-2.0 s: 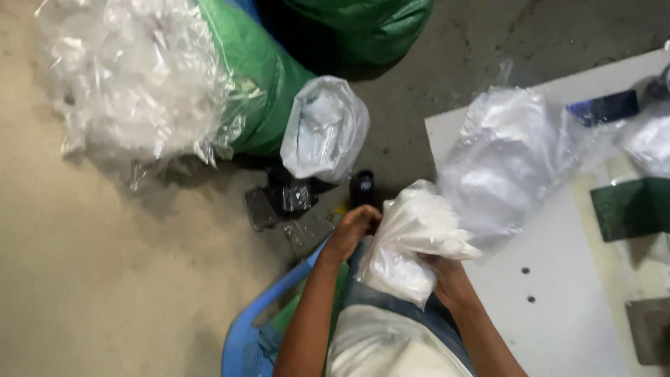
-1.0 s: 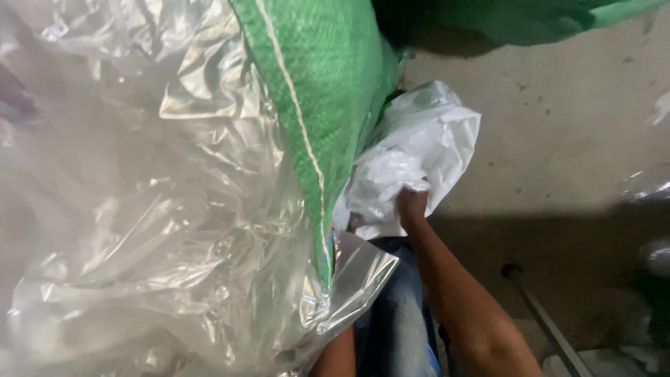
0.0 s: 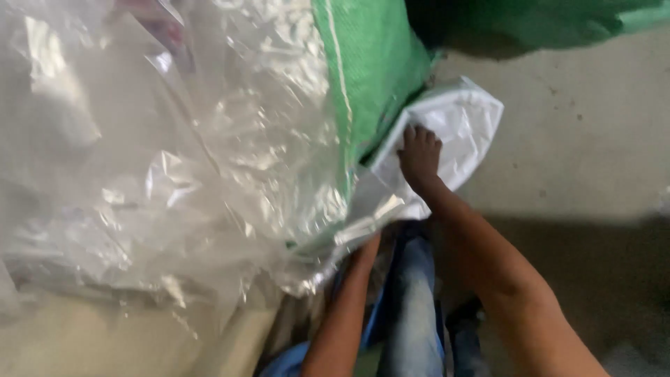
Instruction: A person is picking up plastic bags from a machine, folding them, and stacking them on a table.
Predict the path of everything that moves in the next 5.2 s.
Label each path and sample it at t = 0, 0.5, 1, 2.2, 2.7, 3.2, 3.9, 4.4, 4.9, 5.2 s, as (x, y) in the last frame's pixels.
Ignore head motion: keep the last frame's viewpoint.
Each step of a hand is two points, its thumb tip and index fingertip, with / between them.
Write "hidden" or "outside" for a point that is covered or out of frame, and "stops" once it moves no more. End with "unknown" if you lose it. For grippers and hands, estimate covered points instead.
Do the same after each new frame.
left hand: (364, 194)/(359, 207) (527, 376)/(515, 343) outside outside outside outside outside outside outside outside
right hand: (401, 155)/(408, 137) outside outside outside outside outside outside outside outside outside

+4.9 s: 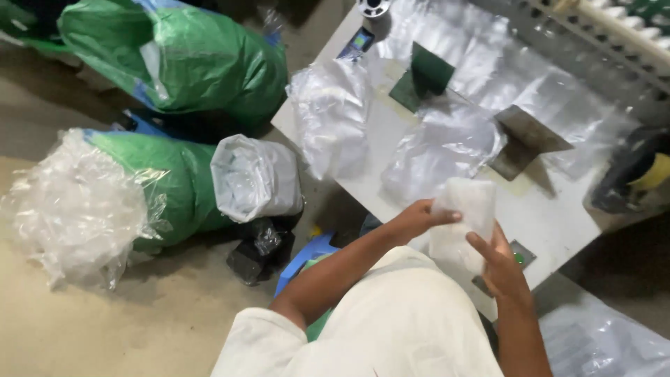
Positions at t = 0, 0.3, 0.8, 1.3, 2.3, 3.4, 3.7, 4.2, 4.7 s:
stack of clear plastic bags: (463, 225) (480, 202) (473, 198) (446, 200) (466, 224) hidden hidden hidden hidden
stack of clear plastic bags: (440, 150) (440, 150) (440, 150) (440, 150) (440, 150) (447, 221) (453, 235) (479, 209) (529, 211)
single clear plastic bag: hidden hidden (333, 130) (373, 186) hidden hidden hidden hidden hidden
left hand: (457, 210)/(453, 210) (339, 171)/(313, 170) (322, 163)/(322, 169) (428, 184)/(425, 192) (532, 273)/(531, 272) (413, 218)/(416, 223) (427, 220)/(416, 220) (468, 209)/(434, 190) (440, 217)/(440, 211)
right hand: (466, 231)/(483, 210) (469, 217)/(481, 206) (456, 207)/(476, 192) (433, 212)/(445, 198) (490, 247)/(485, 232) (461, 246)/(467, 241) (461, 237)/(448, 226) (473, 219)/(479, 221) (519, 233)/(534, 229)

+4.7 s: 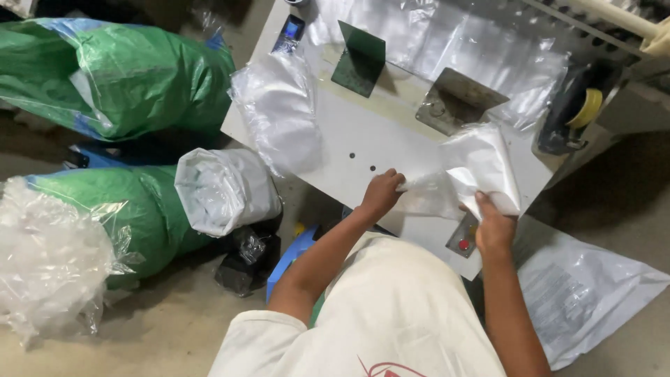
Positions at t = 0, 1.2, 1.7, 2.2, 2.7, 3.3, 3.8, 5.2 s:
stack of clear plastic bags: (479, 170) (402, 175) (404, 186) (431, 175) (414, 179) (442, 176) (423, 167) (399, 194)
single clear plastic bag: hidden hidden hidden (281, 113) (314, 135) (395, 195) hidden hidden
left hand: (402, 193)/(401, 186) (393, 181)/(389, 152) (330, 157)/(319, 156) (315, 144)/(308, 142) (344, 144)/(340, 151) (408, 159)/(407, 159) (451, 194)/(452, 187) (404, 184)/(400, 176)
right hand: (471, 194)/(485, 186) (397, 176)/(417, 168) (428, 203)/(442, 193) (442, 188)/(458, 187) (429, 191)/(442, 184) (453, 190)/(461, 187) (431, 207)/(439, 199) (403, 197)/(424, 164)

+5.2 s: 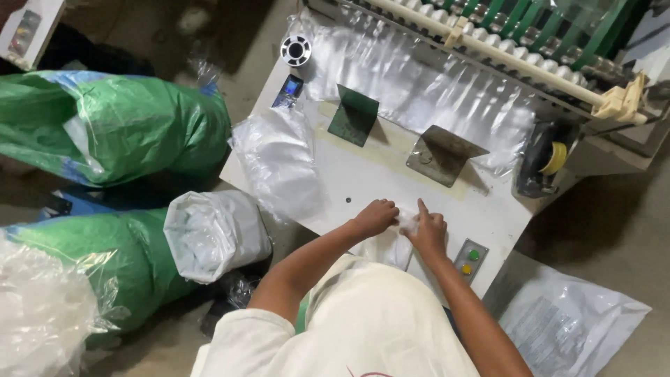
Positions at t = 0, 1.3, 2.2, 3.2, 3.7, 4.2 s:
stack of clear plastic bags: (396, 232) (396, 201) (413, 208) (399, 195) stops
left hand: (398, 222)/(394, 214) (392, 207)/(384, 204) (414, 226)/(412, 225) (385, 175)/(390, 162) (378, 172)/(382, 158) (381, 172)/(385, 159)
right hand: (398, 234)/(416, 203) (530, 182)/(537, 188) (430, 222)/(427, 238) (455, 281)/(455, 281) unknown

